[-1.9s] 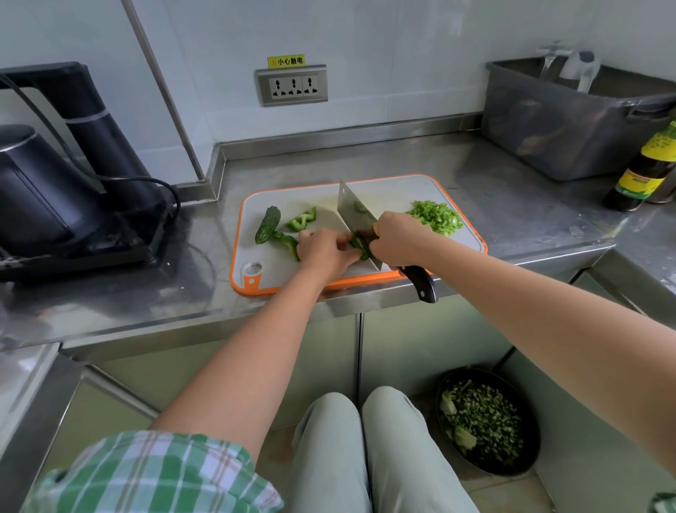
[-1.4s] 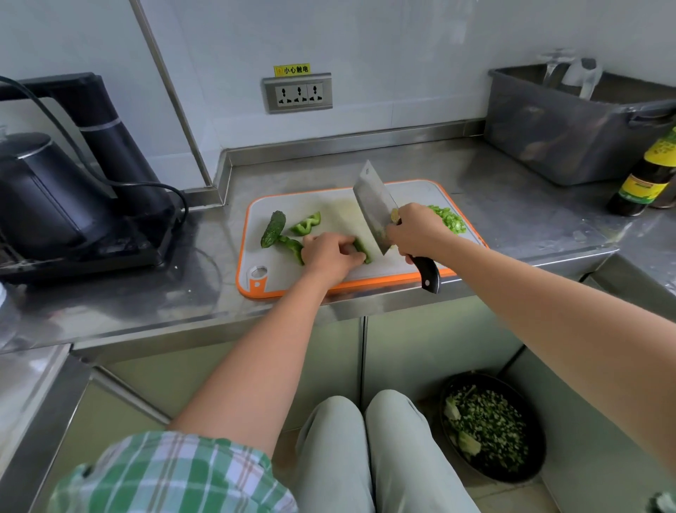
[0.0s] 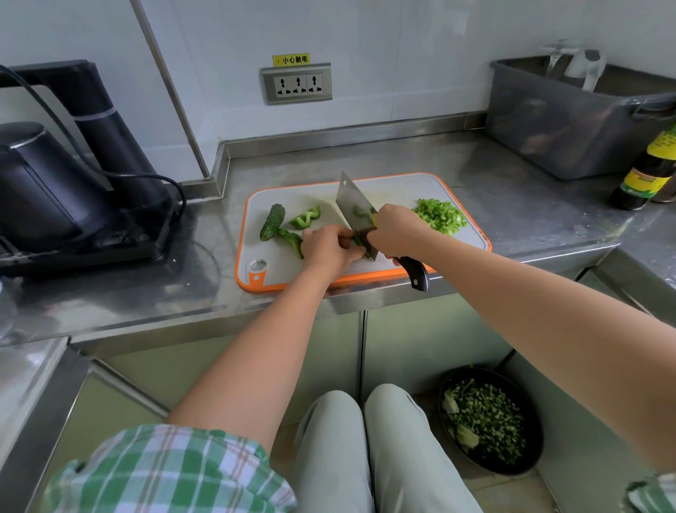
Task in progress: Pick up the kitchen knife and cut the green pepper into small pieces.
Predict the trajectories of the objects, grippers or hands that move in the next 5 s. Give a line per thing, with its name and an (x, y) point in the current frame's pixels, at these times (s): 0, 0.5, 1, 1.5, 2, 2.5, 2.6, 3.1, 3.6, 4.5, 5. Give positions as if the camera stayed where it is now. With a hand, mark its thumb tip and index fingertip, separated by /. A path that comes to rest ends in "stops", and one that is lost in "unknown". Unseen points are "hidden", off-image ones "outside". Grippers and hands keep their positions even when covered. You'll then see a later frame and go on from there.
cleaver with black handle: (359, 215) (403, 177) (412, 187) (437, 181) (454, 176) (462, 176) (456, 174) (445, 176) (460, 176) (396, 212) (397, 205)
green pepper strips: (358, 240) (364, 241) (376, 239) (371, 237) (353, 236) (353, 236) (353, 236) (353, 236) (353, 236) (367, 232) (369, 232)
left hand: (362, 246)/(356, 237) (354, 234)/(358, 220) (371, 236)/(377, 230) (362, 236)/(366, 233) (411, 227)/(422, 219) (427, 214)/(422, 217) (410, 208)/(405, 210) (392, 219)/(404, 214) (419, 220)/(424, 217) (370, 237)/(366, 220) (374, 236)/(364, 219)
right hand: (385, 235)/(385, 237) (418, 197)/(419, 204) (427, 210)/(432, 220) (440, 198)/(440, 209) (459, 194)/(460, 206) (466, 195)/(467, 205) (460, 194)/(463, 205) (449, 197)/(451, 209) (462, 197)/(465, 207) (413, 223)/(420, 231) (416, 215)/(422, 226)

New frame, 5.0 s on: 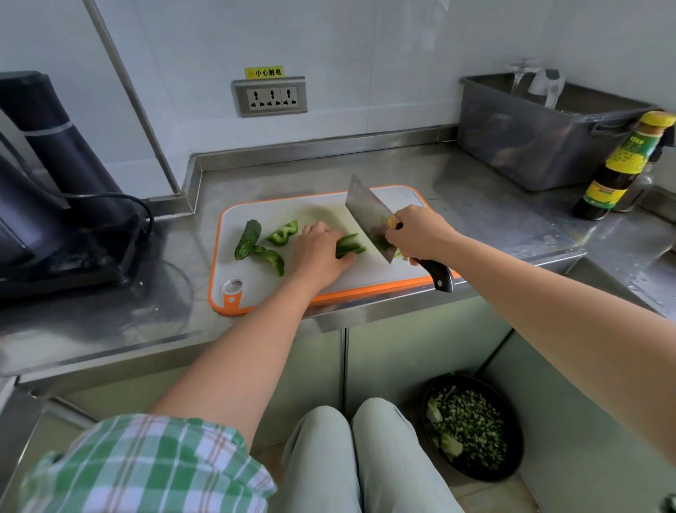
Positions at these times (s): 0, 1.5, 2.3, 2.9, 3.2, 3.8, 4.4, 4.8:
cleaver with black handle: (375, 220) (363, 219) (360, 227) (356, 223) (350, 225) (350, 228) (368, 227) (370, 219)
left hand: (353, 251)/(343, 234) (348, 252)/(349, 243) (348, 252)/(349, 243) (347, 252)/(347, 244) (346, 253)/(346, 245) (344, 253)/(345, 246) (364, 251)/(365, 246) (366, 253)/(360, 238)
right hand: (394, 230)/(400, 241) (384, 231)/(385, 240) (387, 236)/(387, 245) (382, 235)/(385, 242) (378, 242)/(378, 248) (377, 244)/(377, 250) (397, 244)/(397, 251) (393, 235)/(396, 242)

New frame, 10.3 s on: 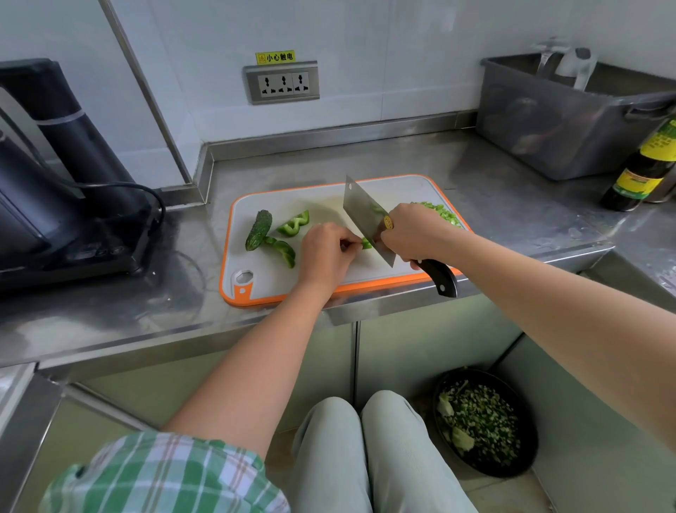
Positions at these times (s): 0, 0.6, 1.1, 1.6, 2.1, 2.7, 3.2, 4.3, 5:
right hand: (402, 235)/(402, 243) (402, 234)/(405, 242) (397, 229)/(403, 240) (395, 235)/(396, 243) (391, 243)/(393, 247) (389, 242)/(391, 246) (394, 244)/(394, 248) (392, 238)/(393, 243) (391, 236)/(392, 244)

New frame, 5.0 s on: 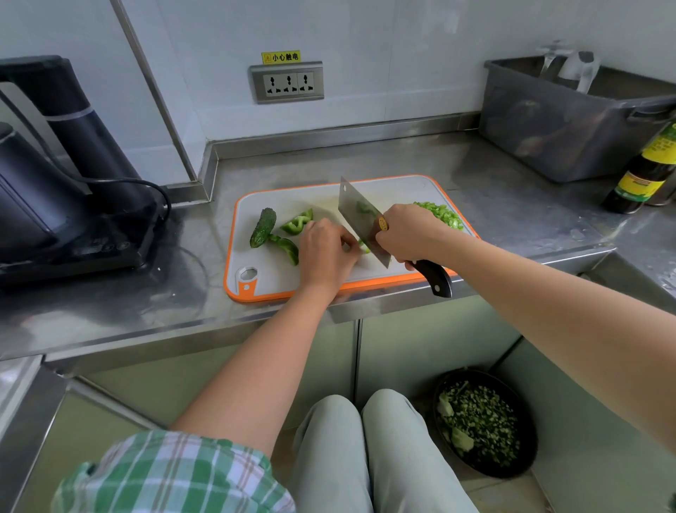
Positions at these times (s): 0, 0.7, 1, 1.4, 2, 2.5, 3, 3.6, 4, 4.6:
cleaver with black handle: (367, 221) (363, 222) (361, 218) (357, 226) (375, 219) (409, 213) (419, 209) (353, 217) (346, 215) (392, 209)
left hand: (352, 246)/(353, 248) (348, 246)/(352, 249) (350, 244)/(350, 247) (342, 237)/(342, 238) (338, 236)/(341, 236) (341, 238)/(345, 240) (345, 231)/(350, 238) (341, 213)/(347, 222) (334, 214)/(340, 226) (380, 199)/(388, 207)
right hand: (394, 235)/(395, 243) (391, 238)/(393, 245) (383, 235)/(386, 242) (381, 240)/(382, 247) (398, 235)/(397, 244) (432, 232)/(432, 236) (437, 227)/(441, 232) (403, 217)/(387, 198) (415, 229)/(400, 221) (416, 203)/(425, 183)

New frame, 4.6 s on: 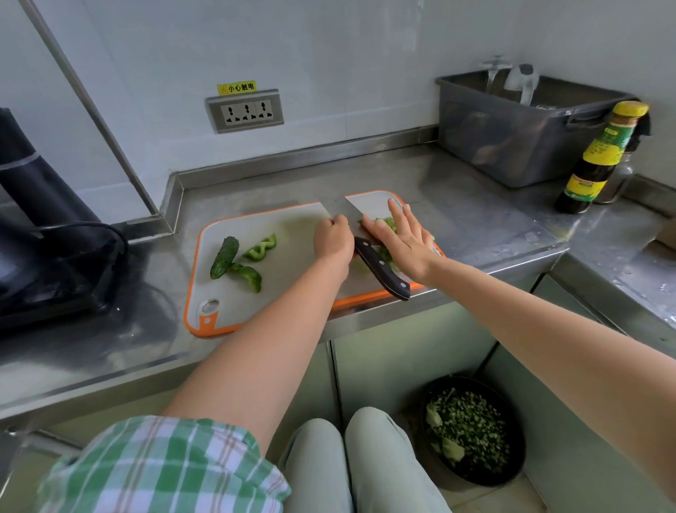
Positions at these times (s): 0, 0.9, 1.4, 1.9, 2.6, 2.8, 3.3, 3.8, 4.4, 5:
cleaver with black handle: (351, 228) (353, 228) (345, 225) (334, 220) (343, 227) (336, 222) (328, 222) (323, 222) (348, 191) (343, 227)
left hand: (337, 219)/(347, 227) (336, 221)/(343, 232) (327, 218)/(335, 230) (323, 217)/(331, 229) (333, 231)/(341, 232) (323, 226)/(330, 230) (312, 225)/(322, 227) (308, 223)/(314, 225) (334, 224)/(345, 217) (329, 261)/(324, 253)
right hand: (370, 222)/(379, 201) (366, 212)/(370, 206) (363, 211)/(356, 211) (344, 238)/(344, 227) (398, 189)/(380, 188) (401, 195)/(383, 197) (381, 199)/(360, 193) (375, 219)/(358, 222) (371, 214)/(367, 219) (363, 236)/(372, 247)

